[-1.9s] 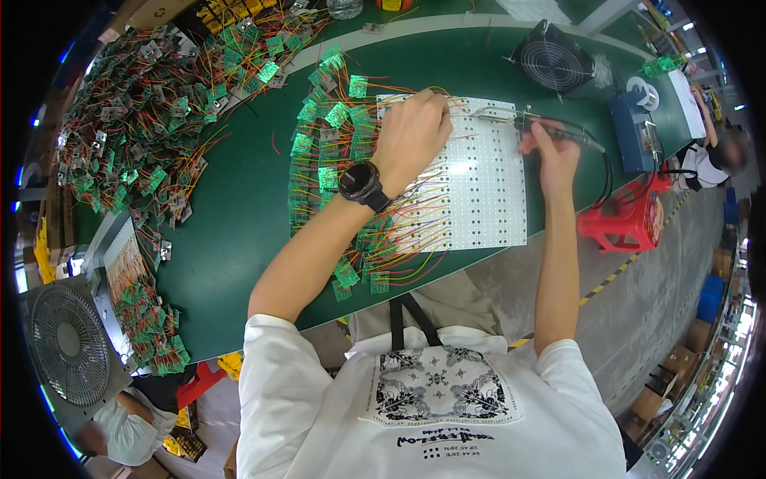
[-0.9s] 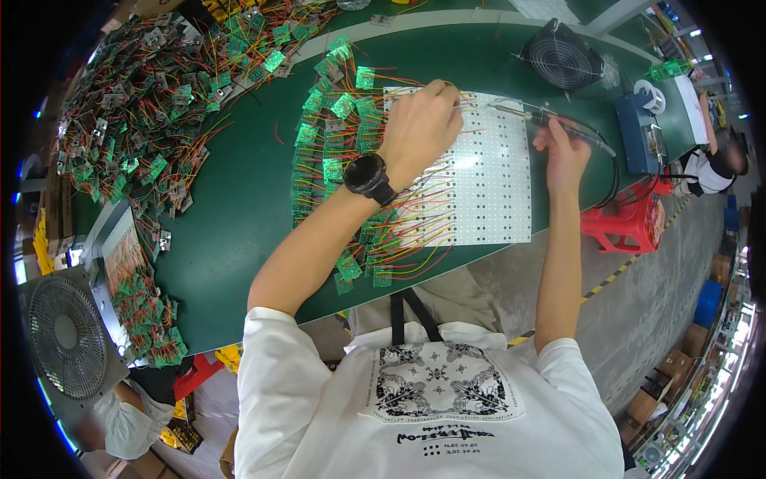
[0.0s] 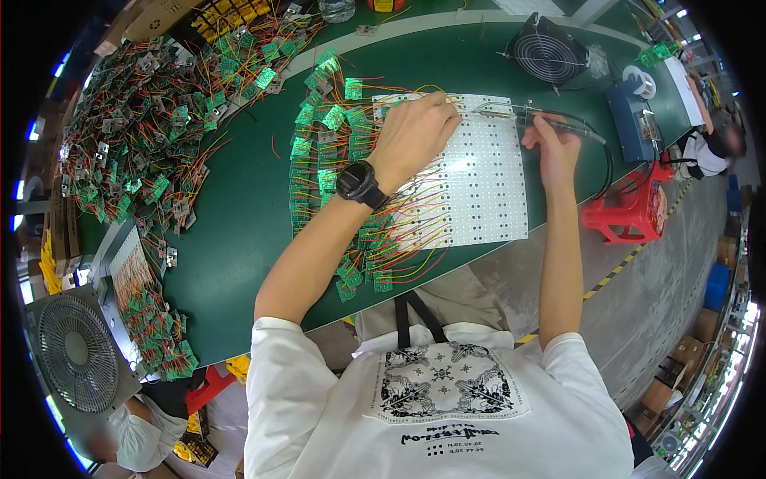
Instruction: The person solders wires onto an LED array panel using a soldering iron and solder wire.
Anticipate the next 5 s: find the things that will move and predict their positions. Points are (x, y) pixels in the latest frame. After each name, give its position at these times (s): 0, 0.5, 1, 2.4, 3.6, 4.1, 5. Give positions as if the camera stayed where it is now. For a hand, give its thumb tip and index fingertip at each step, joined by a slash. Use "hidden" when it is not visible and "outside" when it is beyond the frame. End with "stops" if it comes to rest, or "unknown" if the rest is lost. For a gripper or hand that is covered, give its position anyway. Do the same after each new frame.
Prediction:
small bunch of wired circuit boards: (181, 212) (181, 212) (181, 212) (181, 212) (242, 195) (238, 197) (233, 204)
green circuit board with wires: (429, 92) (429, 91) (428, 91) (400, 114) stops
left hand: (458, 118)/(450, 117) (454, 117)/(447, 115) (454, 116)/(447, 114) (288, 171)/(280, 149) (217, 213)/(191, 200) (196, 240)/(179, 232) (205, 206)/(194, 211)

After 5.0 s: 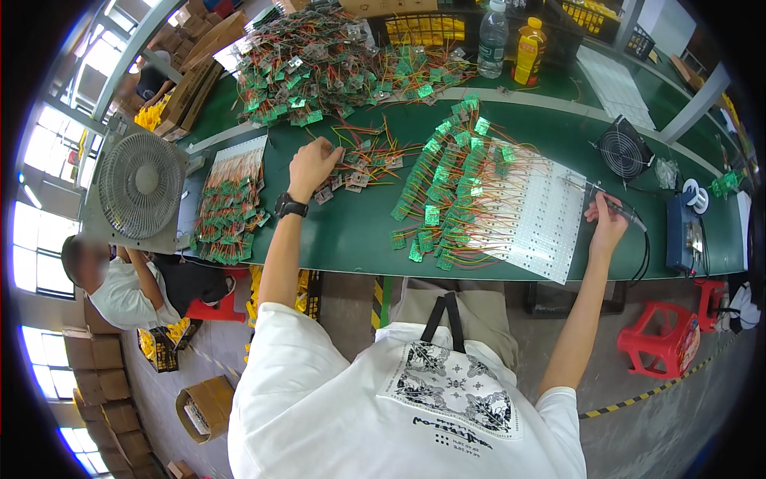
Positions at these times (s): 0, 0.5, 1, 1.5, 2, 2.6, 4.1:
green circuit board with wires: hidden (361, 209) (366, 213) (459, 159) (530, 176) stops
left hand: (341, 151)/(329, 150) (365, 209)/(355, 189) (363, 204)/(360, 203) (479, 155)/(479, 150) (551, 166)/(555, 171) (536, 182)/(532, 178) (534, 179)/(531, 176)

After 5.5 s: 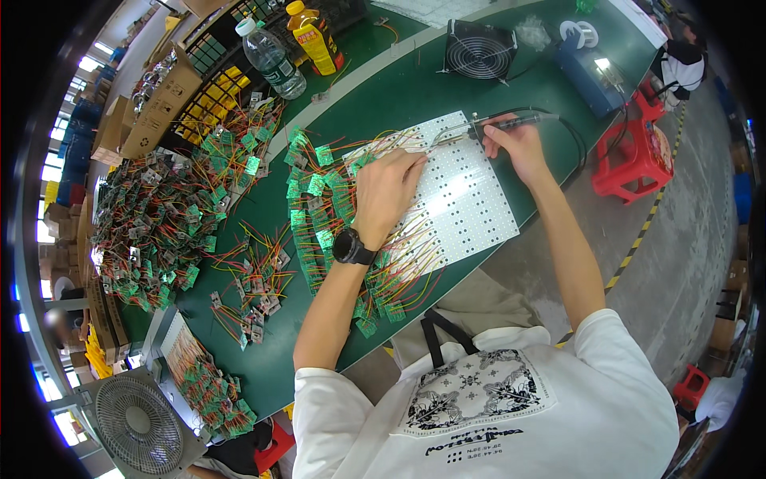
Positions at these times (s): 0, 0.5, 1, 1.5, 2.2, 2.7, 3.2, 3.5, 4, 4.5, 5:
green circuit board with wires: (421, 154) (416, 156) (417, 157) (417, 157) (417, 155) (418, 155) (419, 156) (418, 156) (389, 164) (360, 173) (360, 173)

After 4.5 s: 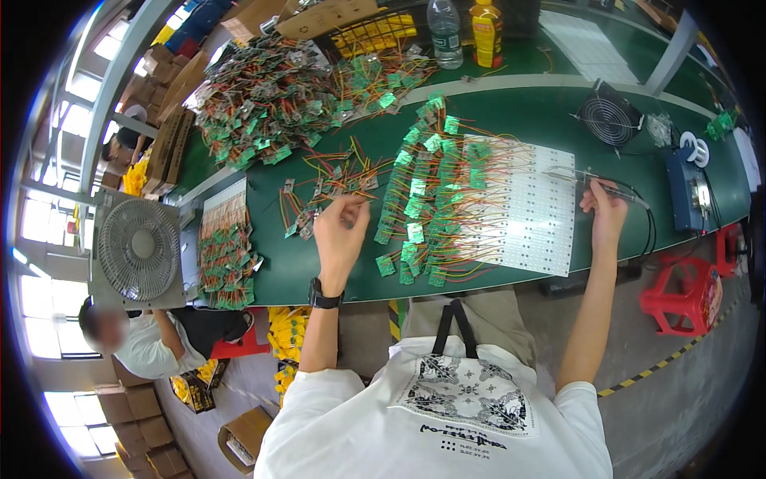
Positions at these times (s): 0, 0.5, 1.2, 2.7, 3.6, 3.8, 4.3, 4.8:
green circuit board with wires: hidden hidden (276, 165) (314, 223) (517, 158) (517, 167) stops
left hand: (365, 205)/(362, 199) (349, 199)/(332, 195) (268, 164)/(278, 165) (307, 216)/(304, 202) (521, 171)/(510, 171) (517, 174)/(514, 171) stops

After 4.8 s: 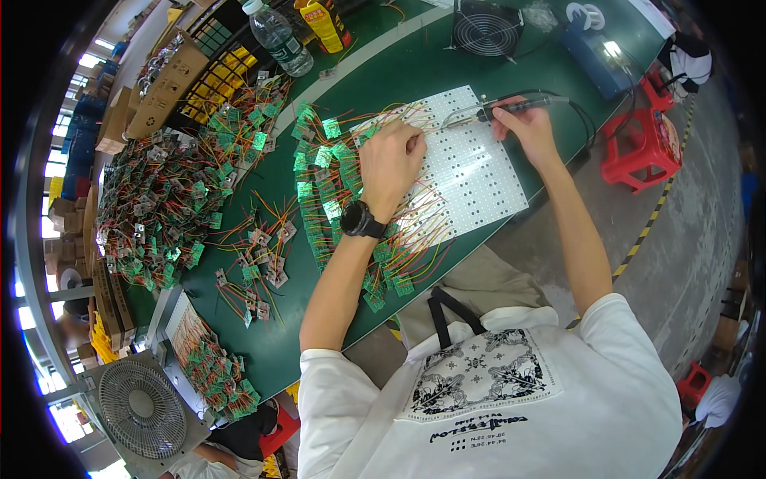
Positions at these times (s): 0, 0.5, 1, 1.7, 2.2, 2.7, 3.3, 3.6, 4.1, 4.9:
green circuit board with wires: (421, 134) (421, 132) (418, 133) (429, 134) (427, 133) (425, 137) (426, 137) (425, 138) (420, 130) (380, 152)
left hand: (420, 139)/(417, 138) (420, 139)/(418, 137) (425, 138)/(423, 130) (430, 151)/(427, 145) (427, 140)/(423, 138) (425, 144)/(420, 142) (424, 143)/(420, 140) (425, 144)/(420, 141) (425, 141)/(420, 137) (275, 268)/(262, 268)

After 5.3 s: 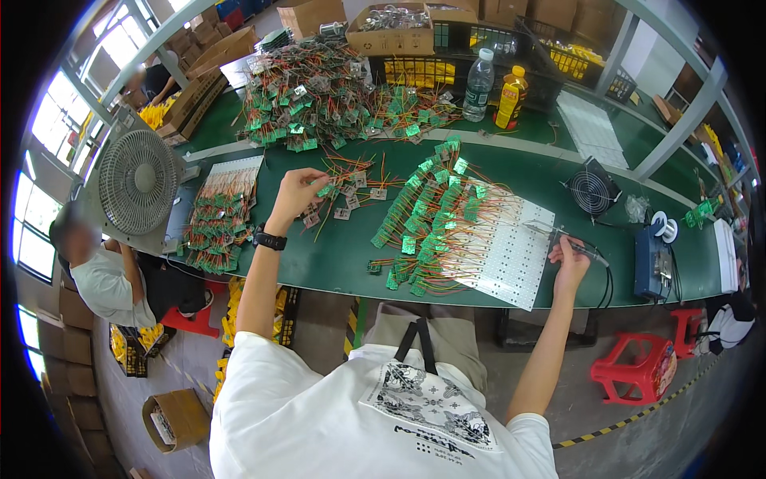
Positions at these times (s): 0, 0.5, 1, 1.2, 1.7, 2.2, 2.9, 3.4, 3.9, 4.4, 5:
green circuit board with wires: (324, 190) (329, 249) (419, 242) (475, 222) (509, 225) (507, 226) (506, 225) (507, 226) (510, 214) (513, 221) (507, 230)
left hand: (327, 180)/(326, 176) (334, 245)/(332, 246) (426, 227)/(428, 229) (493, 221)/(495, 218) (509, 230)/(508, 228) (502, 229)/(502, 227) (502, 229)/(499, 229) (502, 227)/(497, 229) (511, 227)/(508, 226) (513, 234)/(510, 229) (505, 232)/(503, 231)

